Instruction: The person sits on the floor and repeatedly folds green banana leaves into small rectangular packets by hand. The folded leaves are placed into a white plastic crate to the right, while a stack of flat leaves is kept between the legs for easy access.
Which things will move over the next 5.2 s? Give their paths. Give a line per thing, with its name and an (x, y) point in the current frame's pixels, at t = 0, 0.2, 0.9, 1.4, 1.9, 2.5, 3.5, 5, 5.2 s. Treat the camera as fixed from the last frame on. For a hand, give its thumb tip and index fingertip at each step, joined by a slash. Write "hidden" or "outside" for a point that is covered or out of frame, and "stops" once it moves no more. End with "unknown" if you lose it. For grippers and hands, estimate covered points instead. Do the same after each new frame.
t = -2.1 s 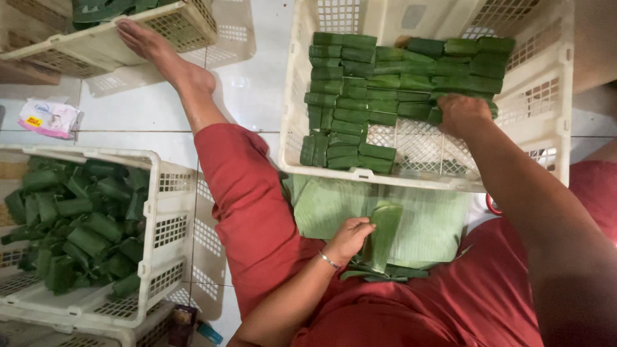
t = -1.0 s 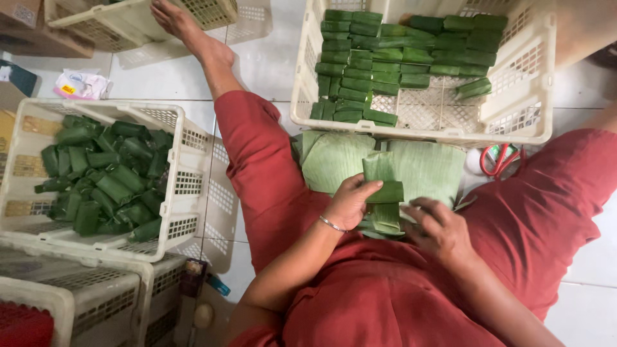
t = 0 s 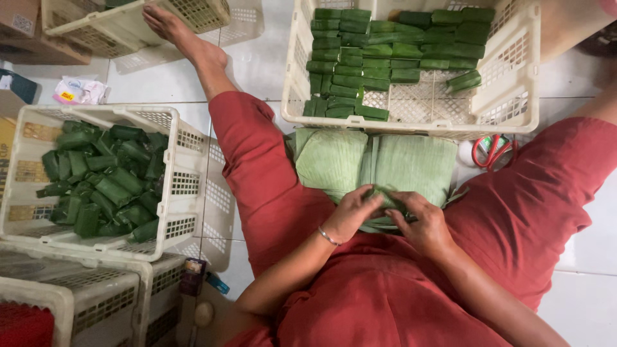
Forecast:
folded banana leaf strip: (388, 199) (377, 203) (406, 178) (403, 178) (407, 177) (401, 182) hidden hidden hidden
banana leaf wrapper sheet: (413, 166) (413, 166) (413, 166) (400, 151) (391, 163) (372, 169) (378, 185) (368, 233) (364, 234)
small teal stapler: hidden hidden (427, 179) (424, 178) (426, 178) (425, 209) (414, 207) hidden hidden
left hand: (378, 197)/(386, 196) (381, 204)/(378, 200) (379, 170)/(371, 170) (380, 168)/(373, 166) (369, 161)/(366, 158) (349, 166)/(357, 169) (386, 197)/(383, 185) (373, 202)/(381, 198) (374, 203)/(381, 199)
right hand: (390, 212)/(391, 194) (387, 214)/(387, 197) (409, 176)/(411, 172) (406, 177)/(410, 170) (410, 177)/(414, 167) (411, 187)/(415, 181) (402, 205)/(395, 190) (395, 199)/(393, 196) (393, 207)/(388, 200)

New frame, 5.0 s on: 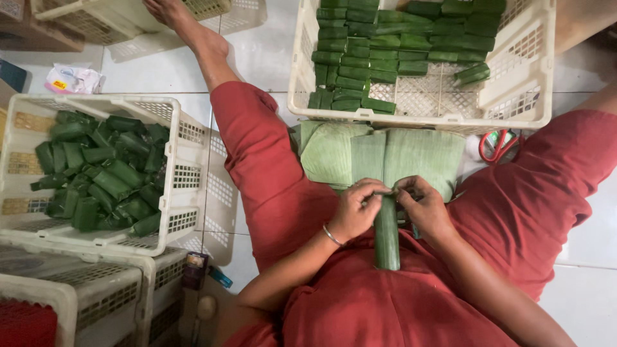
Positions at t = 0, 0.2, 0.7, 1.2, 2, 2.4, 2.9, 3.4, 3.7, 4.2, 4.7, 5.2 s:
banana leaf wrapper sheet: (387, 231) (387, 234) (389, 234) (388, 231) (364, 237) (360, 244) (366, 229) (382, 188) (392, 228) (386, 242) (388, 244) (389, 239)
small teal stapler: hidden hidden hidden hidden (400, 226) (392, 226) (411, 206) (416, 220) (428, 216) (418, 227) hidden hidden
left hand: (378, 196)/(386, 192) (379, 197)/(386, 193) (390, 208)/(382, 194) (391, 194)/(394, 197) (383, 207)/(382, 205) (387, 213)/(384, 212) (387, 192)/(389, 203) (391, 196)/(378, 169) (394, 216)/(392, 201) (382, 221)/(388, 215) (395, 233)/(383, 213) (390, 214)/(393, 209)
right hand: (398, 193)/(396, 190) (397, 201)/(392, 194) (399, 206)/(395, 199) (402, 195)/(403, 193) (385, 238)/(398, 211) (382, 233)/(396, 218) (399, 210)/(404, 184) (402, 224)/(406, 205) (409, 211)/(409, 203) (400, 220)/(398, 211) (399, 227)/(398, 217) (404, 214)/(406, 212)

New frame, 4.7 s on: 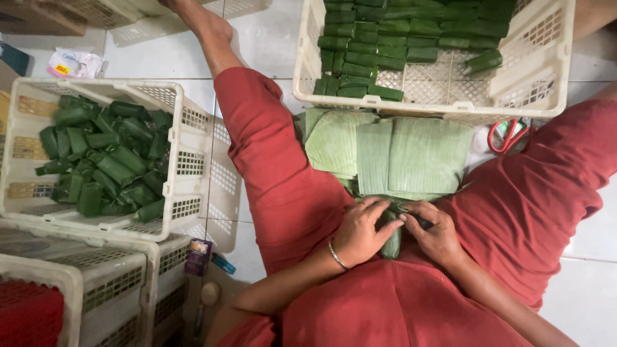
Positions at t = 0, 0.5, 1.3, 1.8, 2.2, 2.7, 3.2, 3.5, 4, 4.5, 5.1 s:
banana leaf wrapper sheet: (391, 234) (393, 230) (379, 218) (374, 223) (368, 232) (338, 200) hidden hidden hidden hidden hidden
small teal stapler: hidden hidden (407, 230) (401, 219) (392, 221) (401, 212) hidden hidden hidden (427, 195) hidden
rounded pale banana leaf: (334, 143) (334, 143) (334, 143) (334, 143) (334, 143) (334, 143) (334, 143) (337, 144) (359, 165) (392, 161) (391, 170)
left hand: (399, 223)/(387, 203) (394, 204)/(397, 199) (381, 194)/(386, 196) (381, 200)/(381, 198) (385, 208)/(383, 205) (342, 176)/(345, 179) (309, 134)/(306, 124) (322, 132)/(308, 125) (331, 156)/(326, 146) (371, 144)/(390, 137) (379, 167)/(377, 164)
right hand: (403, 218)/(402, 208) (409, 204)/(410, 203) (407, 211)/(399, 199) (387, 229)/(394, 198) (386, 229)/(398, 213) (387, 217)/(391, 196) (383, 170)/(382, 150) (378, 176)/(388, 159) (393, 166)/(391, 163) (409, 169)/(407, 168) (411, 165)/(410, 166)

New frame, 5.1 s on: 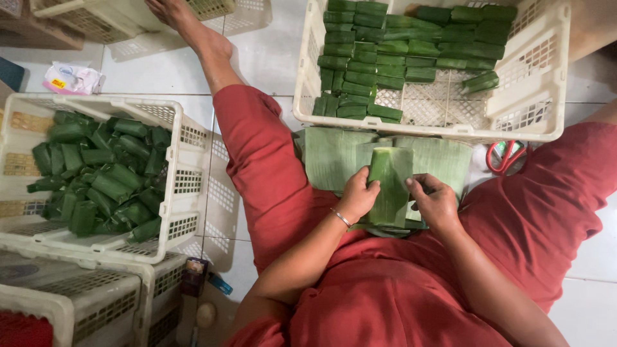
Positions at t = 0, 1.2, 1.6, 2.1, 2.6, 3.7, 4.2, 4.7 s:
small teal stapler: hidden hidden hidden (412, 214) (425, 211) (524, 92) hidden hidden
rounded pale banana leaf: (389, 186) (385, 188) (387, 192) (394, 195) (390, 193) (380, 202) (381, 195) (387, 195)
small green leaf roll: (480, 82) (480, 82) (480, 82) (480, 82) (480, 82) hidden (460, 94) (393, 192)
left hand: (377, 182)/(375, 179) (387, 181)/(384, 191) (386, 181)/(380, 192) (398, 194)/(394, 193) (384, 184)/(387, 176) (377, 192)/(383, 190) (376, 187)/(381, 186) (390, 186)/(394, 185)
right hand: (409, 181)/(409, 181) (391, 192)/(396, 177) (396, 191)/(402, 185) (402, 185)/(404, 191) (410, 186)/(408, 184) (477, 97)/(475, 91) (458, 113)/(466, 96) (396, 197)/(397, 181)

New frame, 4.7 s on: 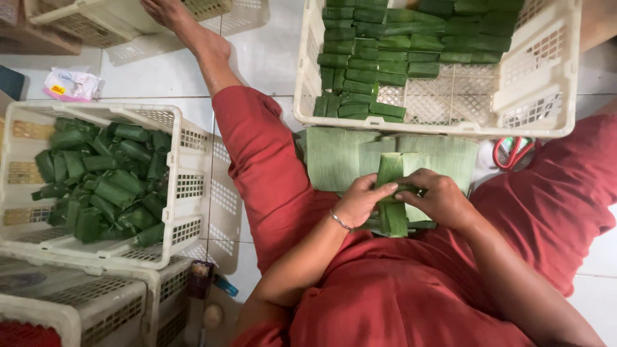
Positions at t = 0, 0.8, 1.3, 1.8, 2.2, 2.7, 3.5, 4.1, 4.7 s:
small teal stapler: hidden (442, 197) hidden hidden hidden hidden (426, 215) (418, 207) (410, 200)
rounded pale banana leaf: (391, 193) (400, 186) (395, 192) (391, 200) (403, 180) (404, 179) (403, 183) hidden hidden
banana leaf wrapper sheet: (374, 159) (374, 159) (374, 159) (374, 159) (374, 159) (377, 171) (394, 188) (400, 199) (399, 186)
left hand: (394, 184)/(399, 183) (399, 191)/(404, 189) (383, 184)/(394, 182) (397, 206)/(391, 203) (365, 170)/(355, 169) (368, 184)/(354, 175) (364, 192)/(368, 188) (399, 196)/(397, 187) (396, 193)/(391, 165)
right hand: (400, 195)/(401, 179) (420, 192)/(429, 182) (399, 208)/(406, 193) (405, 211)/(403, 192) (405, 181)/(407, 172) (406, 179)/(411, 169) (414, 186)/(414, 175) (415, 195)/(412, 187) (395, 207)/(405, 184)

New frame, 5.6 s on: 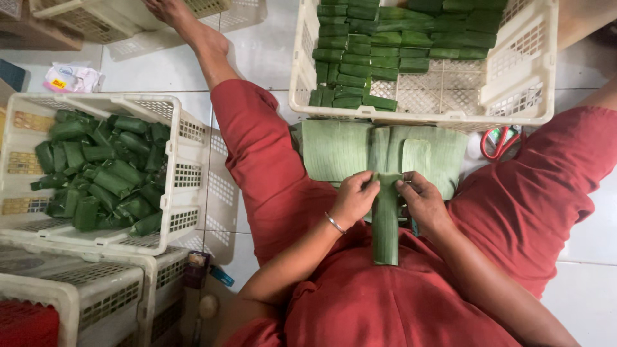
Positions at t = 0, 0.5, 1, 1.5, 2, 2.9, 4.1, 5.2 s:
small teal stapler: (414, 222) (415, 226) (417, 229) (417, 222) (400, 215) hidden (421, 229) hidden
banana leaf wrapper sheet: (387, 219) (387, 232) (390, 234) (382, 222) (368, 230) (364, 230) (390, 230) (388, 242)
left hand: (380, 182)/(378, 183) (383, 194)/(385, 188) (397, 207)/(387, 193) (383, 188)/(392, 195) (382, 194)/(380, 196) (381, 198)/(374, 200) (381, 201)/(388, 194) (392, 223)/(380, 212)
right hand: (397, 184)/(394, 181) (392, 202)/(392, 195) (403, 203)/(400, 198) (407, 191)/(406, 193) (390, 220)/(399, 192) (392, 212)/(392, 190) (403, 200)/(403, 199) (396, 218)/(396, 210)

